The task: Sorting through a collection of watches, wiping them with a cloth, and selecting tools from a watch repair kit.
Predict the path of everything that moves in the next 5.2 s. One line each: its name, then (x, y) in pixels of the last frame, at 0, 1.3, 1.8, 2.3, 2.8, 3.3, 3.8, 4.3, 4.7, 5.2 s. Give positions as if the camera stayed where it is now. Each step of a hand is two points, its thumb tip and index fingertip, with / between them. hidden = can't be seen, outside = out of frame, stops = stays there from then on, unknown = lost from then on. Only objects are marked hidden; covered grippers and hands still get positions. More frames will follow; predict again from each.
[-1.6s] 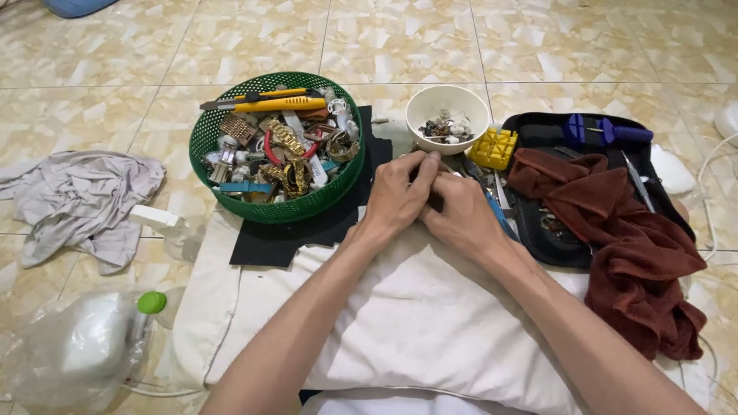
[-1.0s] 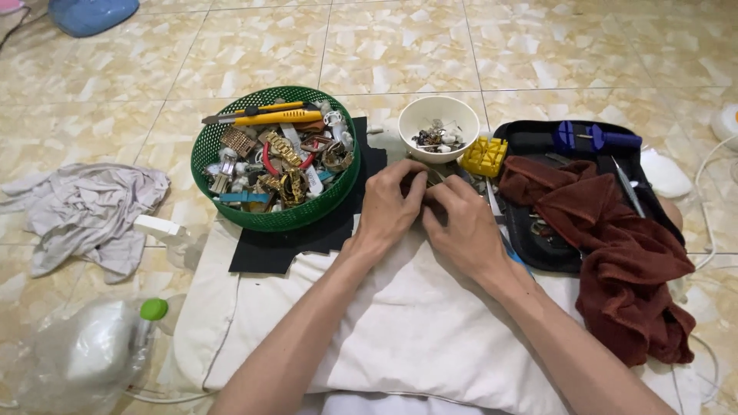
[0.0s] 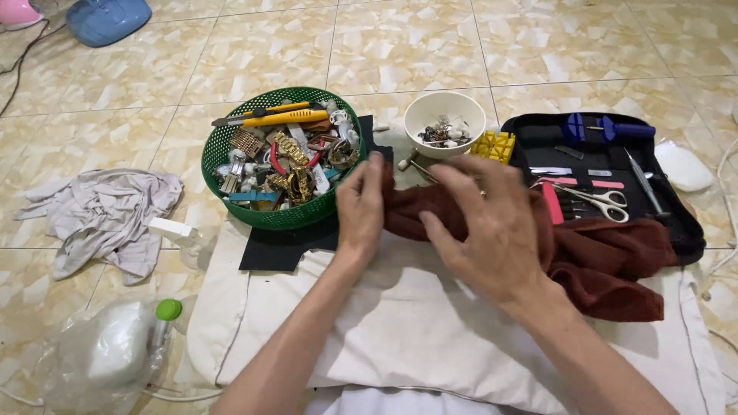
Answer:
maroon cloth: (553, 244) (482, 249) (444, 208) (432, 217) (438, 221) (460, 221) (435, 243) (440, 244) (442, 237) (435, 212)
left hand: (376, 157)/(384, 190) (380, 145)/(386, 138) (295, 142)/(300, 153) (252, 137)/(255, 141) (239, 141)/(244, 149) (264, 133)/(278, 143) (400, 165)/(410, 168) (441, 193)/(441, 180) (412, 183)/(430, 156) (377, 155)/(387, 144)
right hand: (423, 213)/(438, 167) (437, 206)/(447, 163) (517, 156)/(510, 161) (512, 191)/(512, 187) (541, 203)/(532, 198) (582, 157)/(586, 150) (447, 184)/(423, 164) (432, 163)/(429, 183) (451, 196)/(447, 175) (485, 149)/(492, 154)

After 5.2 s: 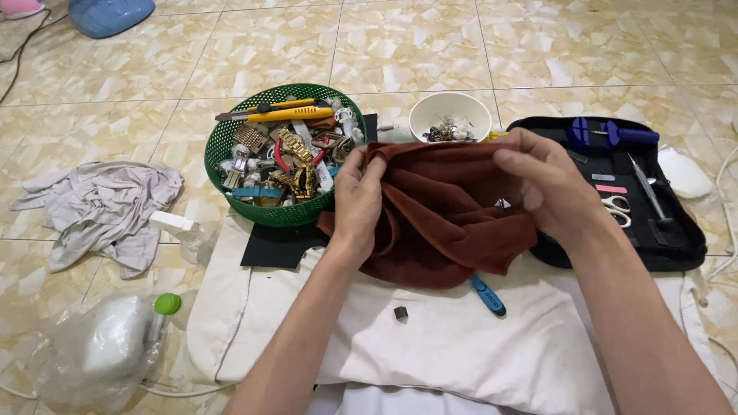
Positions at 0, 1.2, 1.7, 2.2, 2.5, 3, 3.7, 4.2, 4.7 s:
maroon cloth: (441, 213) (453, 233) (463, 219) (476, 215) (472, 210) (465, 211) (470, 211) (469, 199) (431, 182)
left hand: (383, 155)/(393, 145) (448, 188)/(420, 170) (451, 185)/(427, 179) (459, 209)/(434, 208) (429, 178)/(428, 167) (436, 177)/(427, 197) (435, 237)/(423, 229) (377, 199)/(365, 203) (297, 123)/(315, 112)
right hand: (492, 152)/(499, 157) (469, 176)/(456, 175) (517, 139)/(513, 133) (539, 138)/(558, 134) (538, 134)/(556, 131) (549, 137)/(564, 133) (569, 135)/(587, 141) (582, 125)/(590, 124) (566, 136)/(548, 129)

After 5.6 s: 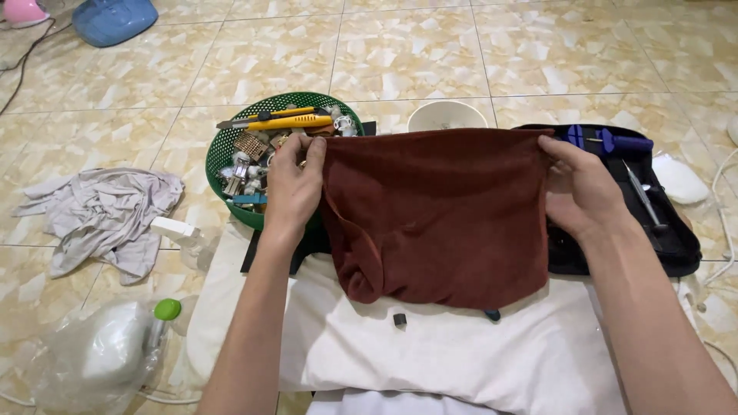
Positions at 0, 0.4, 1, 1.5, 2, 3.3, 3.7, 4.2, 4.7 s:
maroon cloth: (436, 217) (435, 226) (437, 232) (444, 217) (443, 219) (449, 224) (455, 243) (473, 261) (469, 203)
left hand: (320, 137)/(321, 159) (320, 151)/(320, 165) (325, 158)/(329, 171) (345, 153)/(345, 162) (324, 153)/(329, 166) (358, 147)/(357, 142) (412, 174)/(412, 167) (442, 197)/(456, 168) (451, 196)/(450, 186)
right hand: (540, 141)/(534, 142) (532, 141)/(519, 141) (542, 139)/(528, 141) (537, 147)/(532, 141) (547, 170)/(571, 158) (534, 139)/(522, 143) (467, 167)/(458, 152) (446, 196)/(451, 175) (528, 152)/(525, 129)

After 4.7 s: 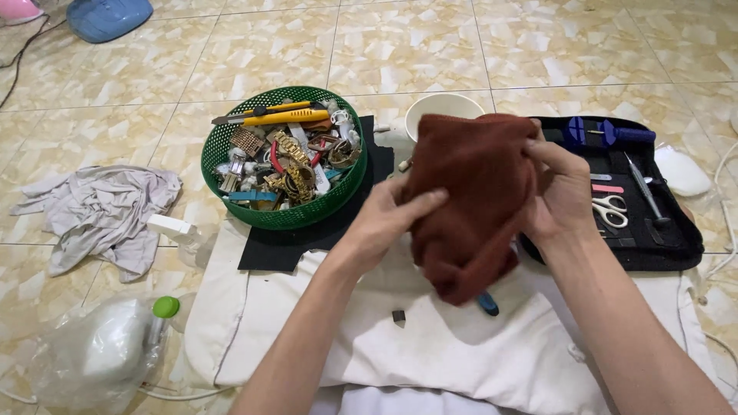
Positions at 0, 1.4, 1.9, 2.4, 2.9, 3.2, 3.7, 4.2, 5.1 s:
maroon cloth: (467, 198) (445, 179) (448, 189) (456, 180) (426, 178) (429, 178) (367, 184) (250, 145) (250, 138)
left hand: (449, 191)/(448, 180) (430, 199)/(431, 149) (386, 196)/(390, 170) (431, 201)/(415, 154) (414, 176)/(416, 157) (437, 193)/(421, 166) (406, 193)/(363, 158) (280, 170)/(204, 133) (282, 158)/(210, 131)
right hand: (527, 145)/(525, 121) (462, 169)/(468, 134) (479, 179)/(485, 168) (502, 157)/(506, 124) (452, 174)/(455, 157) (420, 208)/(449, 160) (408, 206)/(400, 165) (336, 218)/(322, 182) (362, 230)/(347, 197)

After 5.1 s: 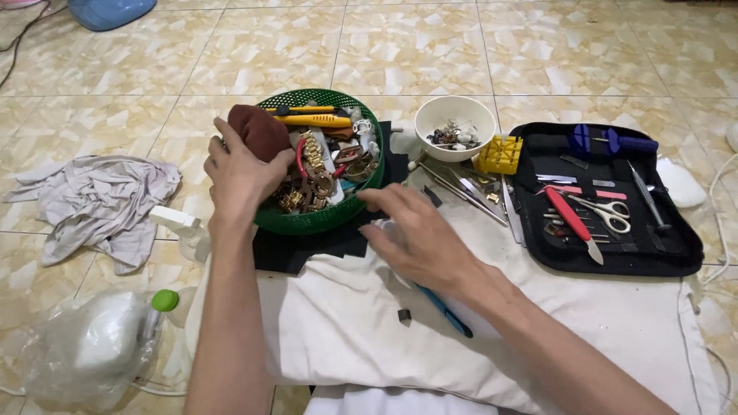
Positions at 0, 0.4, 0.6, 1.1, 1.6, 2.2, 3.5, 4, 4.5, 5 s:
maroon cloth: (258, 131) (260, 136) (264, 137) (263, 132) (256, 128) (254, 133) (264, 148) stops
black watch tool case: (604, 199) (604, 199) (607, 199) (564, 233) (560, 238) (555, 241) stops
red-handled case knife: (573, 221) (573, 221) (573, 221) (573, 221) (573, 221) (573, 221) (573, 221) (573, 221) (573, 221) (523, 255)
white-handled scissors: (604, 212) (604, 212) (604, 212) (604, 212) (604, 212) (604, 212) (604, 212) (563, 257) (487, 222) (420, 261)
red-handled pliers: hidden hidden hidden hidden hidden hidden (491, 225) (432, 212) (453, 217) (426, 212)
rose gold watch case: hidden hidden hidden hidden hidden hidden (492, 254) (473, 235) stops
left hand: (290, 153)/(218, 123) (291, 134)/(220, 114) (278, 153)/(227, 112) (291, 137)/(226, 103) (310, 160)/(291, 150) (292, 154)/(272, 162) (480, 212)/(476, 225) (430, 193)/(423, 207) (474, 213)/(463, 205) (410, 226)/(401, 240)
right hand: (371, 227)/(358, 193) (509, 216)/(528, 197) (527, 229)/(524, 215) (455, 250)/(447, 244) (435, 227)/(439, 221) (442, 223)/(442, 222) (522, 225)/(523, 218) (546, 247)/(546, 243) (491, 227)/(481, 221) (504, 245)/(522, 244)

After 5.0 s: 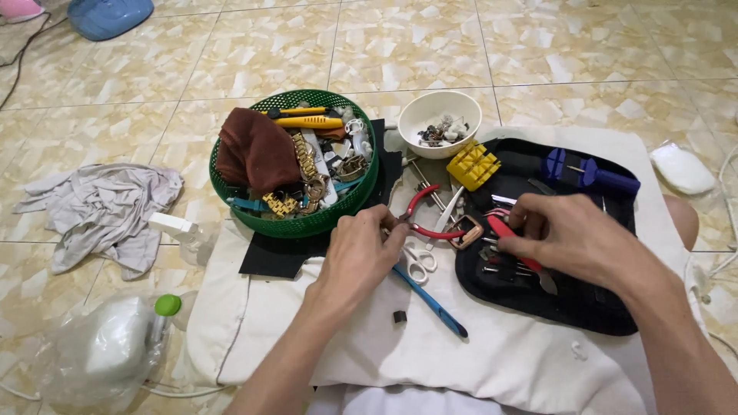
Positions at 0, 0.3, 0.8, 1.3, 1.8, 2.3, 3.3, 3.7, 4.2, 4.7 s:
red-handled case knife: (520, 251) (531, 223) (499, 201) (525, 209) (526, 204) (534, 198) (551, 188) (554, 199) (540, 228) (557, 237)
left hand: (405, 225)/(397, 240) (442, 227)/(432, 214) (508, 206)/(499, 167) (492, 211)/(483, 204) (507, 205)/(506, 200) (506, 194)/(519, 182) (524, 192)/(521, 180) (523, 198)/(522, 192) (511, 219)/(516, 214) (528, 242)/(521, 227)
right hand: (501, 241)/(519, 240) (529, 209)/(524, 202) (510, 206)/(507, 199) (607, 178)/(611, 174) (609, 177)/(609, 172) (601, 204)/(604, 200) (618, 211)/(608, 199) (615, 210)/(608, 199) (596, 200)/(595, 204) (597, 203)/(593, 204)

